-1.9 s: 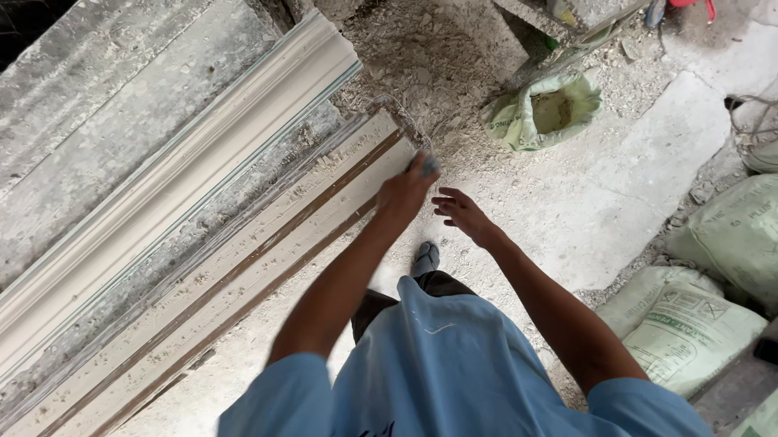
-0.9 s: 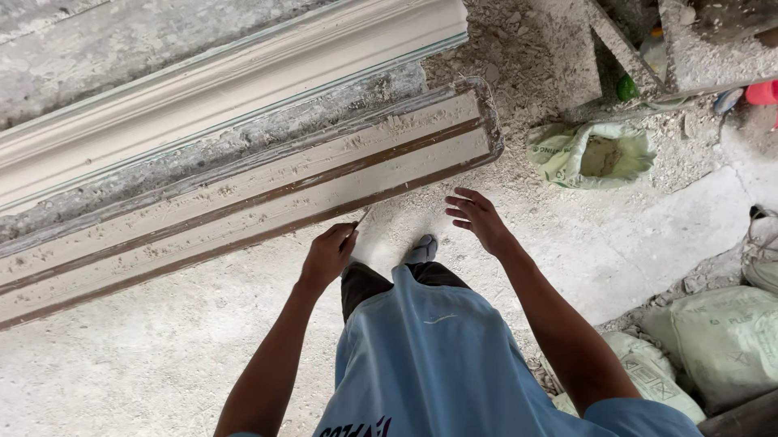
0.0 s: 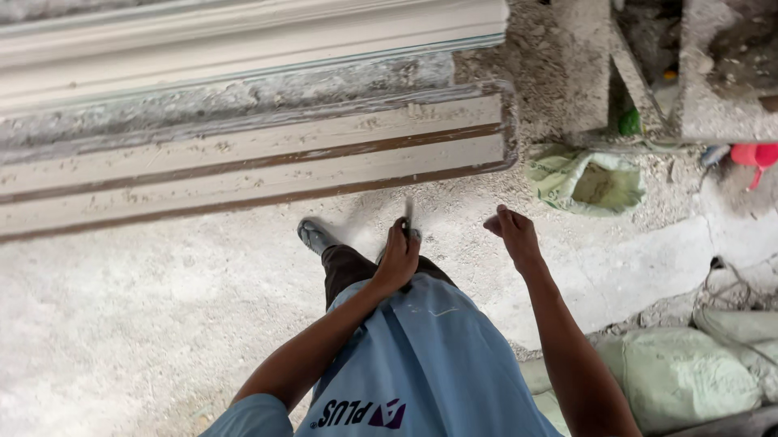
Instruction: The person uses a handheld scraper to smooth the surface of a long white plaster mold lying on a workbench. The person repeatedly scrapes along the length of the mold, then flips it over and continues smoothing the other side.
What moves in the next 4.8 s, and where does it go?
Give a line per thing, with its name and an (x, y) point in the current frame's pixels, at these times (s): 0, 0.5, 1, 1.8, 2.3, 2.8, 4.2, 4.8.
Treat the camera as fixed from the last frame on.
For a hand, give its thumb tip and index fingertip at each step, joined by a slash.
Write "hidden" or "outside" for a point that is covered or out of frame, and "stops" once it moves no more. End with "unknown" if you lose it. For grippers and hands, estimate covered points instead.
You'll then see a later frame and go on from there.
metal scraper with purple handle: (407, 220) (422, 209) (366, 210) (202, 224) (121, 229) (38, 242) outside (4, 253)
left hand: (417, 235)/(406, 217) (423, 209)/(423, 214) (324, 238)/(332, 232) (222, 277)/(239, 266) (131, 251)/(149, 234) (50, 248)/(70, 240) (8, 257)/(15, 256) (21, 255)/(10, 252)
right hand: (499, 211)/(491, 216) (442, 226)/(437, 209) (373, 218)/(371, 207) (213, 231)/(219, 221) (129, 233)/(138, 228) (44, 247)/(58, 247) (58, 240)/(29, 219) (21, 244)/outside

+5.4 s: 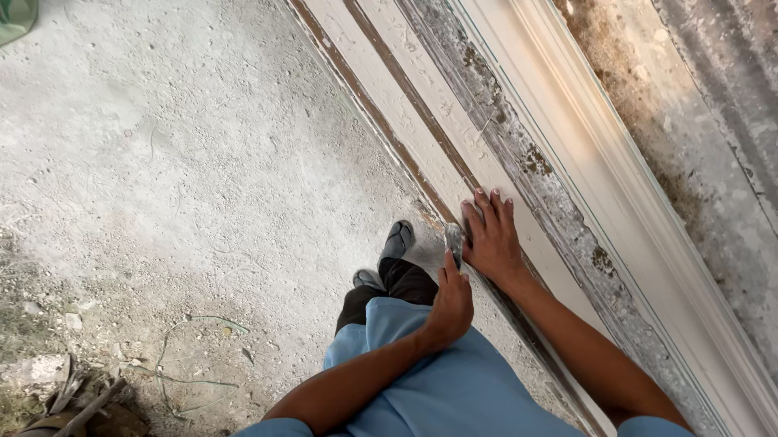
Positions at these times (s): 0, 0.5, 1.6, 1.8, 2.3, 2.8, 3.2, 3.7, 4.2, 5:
metal scraper with purple handle: (455, 246) (455, 247) (434, 247) (401, 207) (376, 168) (346, 105) (325, 63) outside outside outside
left hand: (466, 275)/(448, 249) (466, 278)/(445, 252) (442, 268)/(423, 249) (421, 237)/(401, 219) (386, 186)/(367, 168) (365, 138)/(345, 119) (336, 80)/(315, 65) (288, 11)/outside outside outside
right hand: (465, 240)/(467, 203) (459, 243)/(464, 211) (442, 244)/(449, 213) (445, 247)/(452, 213) (442, 231)/(452, 202) (436, 208)/(449, 169) (432, 180)/(445, 143) (345, 53)/(346, 13) (340, 41)/(346, 7) (395, 22)/(398, 22)

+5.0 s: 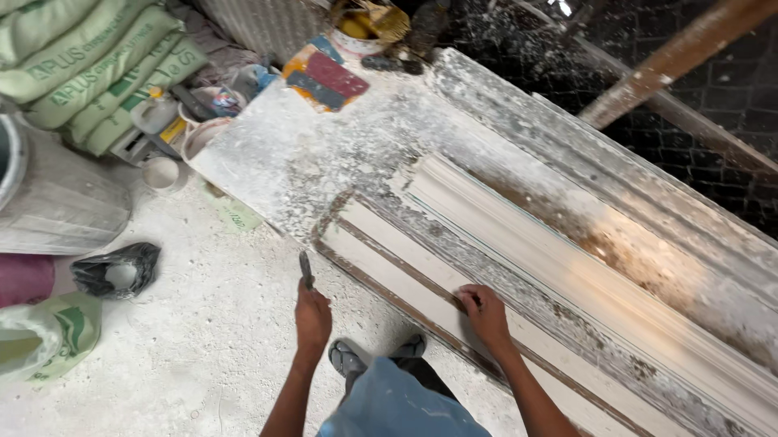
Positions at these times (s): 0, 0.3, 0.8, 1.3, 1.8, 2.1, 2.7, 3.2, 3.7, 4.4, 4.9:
metal scraper with purple handle: (306, 272) (330, 226) (366, 200) (359, 216) (375, 221) (375, 219) (370, 224) (372, 219) (363, 220) (377, 222) (367, 219)
left hand: (315, 290)/(311, 275) (329, 252)/(324, 235) (351, 225)/(352, 212) (356, 233)/(357, 230) (355, 246)/(357, 233) (362, 241)/(364, 235) (355, 231)/(355, 227) (361, 233)/(364, 226) (358, 228)/(355, 222) (361, 229)/(367, 221) (357, 229)/(355, 222)
right hand: (464, 297)/(464, 292) (474, 265)/(477, 262) (373, 182)/(376, 181) (361, 200)/(363, 207) (394, 208)/(400, 214) (394, 207)/(399, 207) (391, 210)/(396, 207) (393, 210)/(398, 206) (389, 215)/(397, 217) (391, 208)/(397, 208) (386, 214)/(391, 216)

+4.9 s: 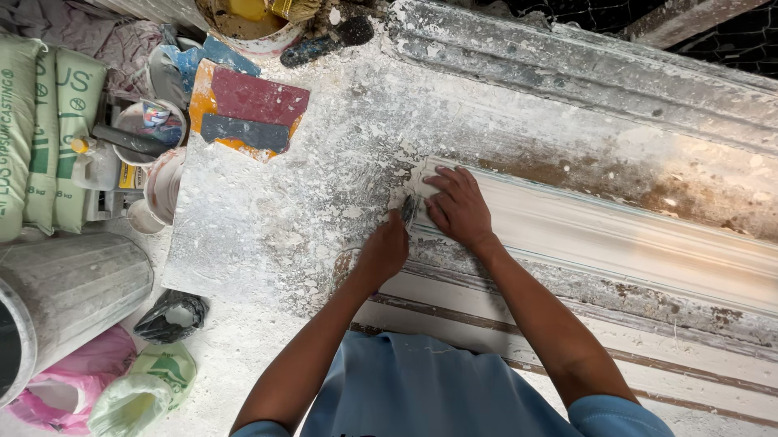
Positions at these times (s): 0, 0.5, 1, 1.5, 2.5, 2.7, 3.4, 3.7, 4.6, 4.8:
metal scraper with purple handle: (406, 214) (409, 212) (407, 208) (409, 215) (401, 243) (400, 206) (411, 177) (416, 164) (410, 210) (400, 179)
left hand: (403, 232)/(395, 222) (401, 232)/(396, 217) (401, 209)/(399, 199) (397, 220)/(397, 209) (427, 211)/(420, 202) (426, 194)/(420, 191) (437, 196)/(424, 187) (410, 176)/(404, 171) (406, 220)/(403, 224) (400, 198)/(400, 196)
right hand: (427, 203)/(434, 202) (434, 199)/(438, 196) (429, 199)/(443, 200) (430, 197)/(444, 195) (438, 196)/(448, 193) (437, 196)/(445, 190) (437, 196)/(448, 188) (442, 193)/(447, 189) (433, 158)/(448, 173) (434, 157)/(447, 174)

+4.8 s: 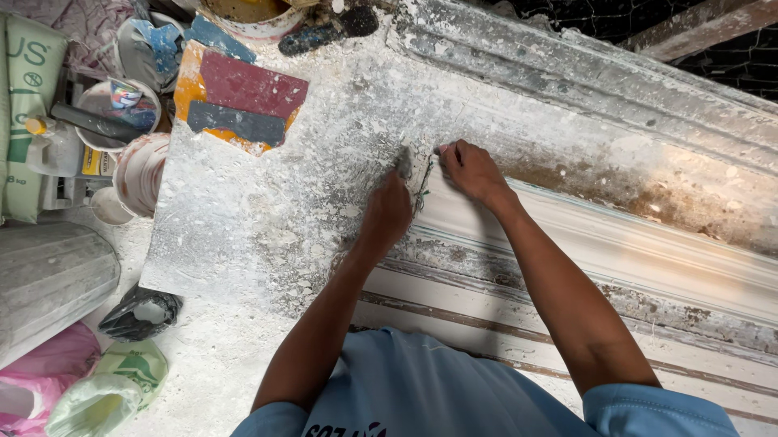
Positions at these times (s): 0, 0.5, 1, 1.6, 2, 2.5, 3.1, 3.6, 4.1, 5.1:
metal scraper with purple handle: (402, 168) (391, 245) (407, 211) (393, 195) (400, 175) (359, 181) (367, 195) (373, 190) (372, 189) (159, 258)
long white ridged plaster molding: (656, 259) (654, 252) (645, 210) (650, 207) (653, 214) (657, 251) (645, 261) (634, 275) stops
left hand: (403, 187)/(402, 186) (383, 276)/(385, 246) (407, 250)/(402, 222) (389, 217)/(379, 229) (394, 207)/(390, 189) (358, 201)/(349, 180) (369, 220)/(351, 193) (374, 214)/(356, 186) (375, 214)/(359, 187) (171, 256)/(188, 261)
right hand: (440, 146)/(451, 163) (438, 150)/(457, 167) (454, 101)/(479, 129) (458, 92)/(481, 119) (457, 94)/(480, 121) (441, 148)/(462, 166) (442, 154)/(449, 176) (447, 164)/(458, 125) (461, 152)/(479, 116) (321, 244)/(312, 231)

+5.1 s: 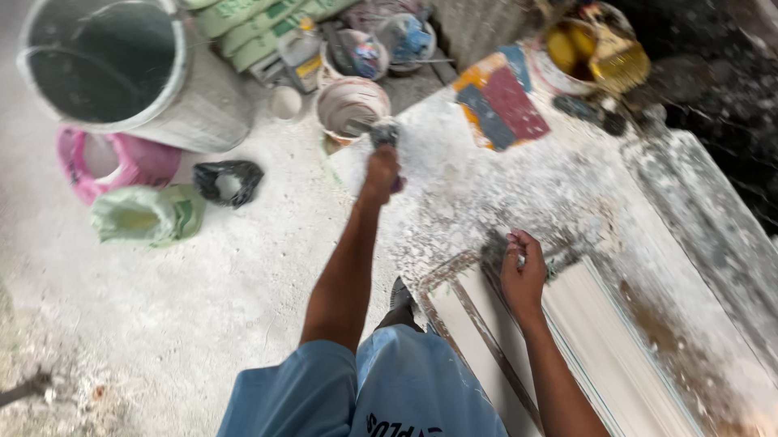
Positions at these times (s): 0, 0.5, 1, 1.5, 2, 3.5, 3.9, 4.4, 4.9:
metal scraper with purple handle: (384, 138) (346, 139) (402, 154) (475, 173) (653, 396) (651, 368) (647, 357) (654, 371) (645, 336)
left hand: (391, 146)/(395, 159) (357, 162)/(346, 145) (367, 105)/(367, 108) (463, 198)/(464, 176) (625, 343)/(636, 315) (616, 360)/(635, 345) (615, 350)/(630, 338) (612, 344)/(625, 333) (652, 349)/(635, 323)
right hand: (514, 245)/(516, 230) (455, 233)/(460, 222) (473, 229)/(476, 219) (519, 273)/(516, 267) (628, 418)/(665, 398) (654, 393)/(660, 377) (652, 385)/(658, 369) (651, 383)/(658, 366) (625, 379)/(637, 363)

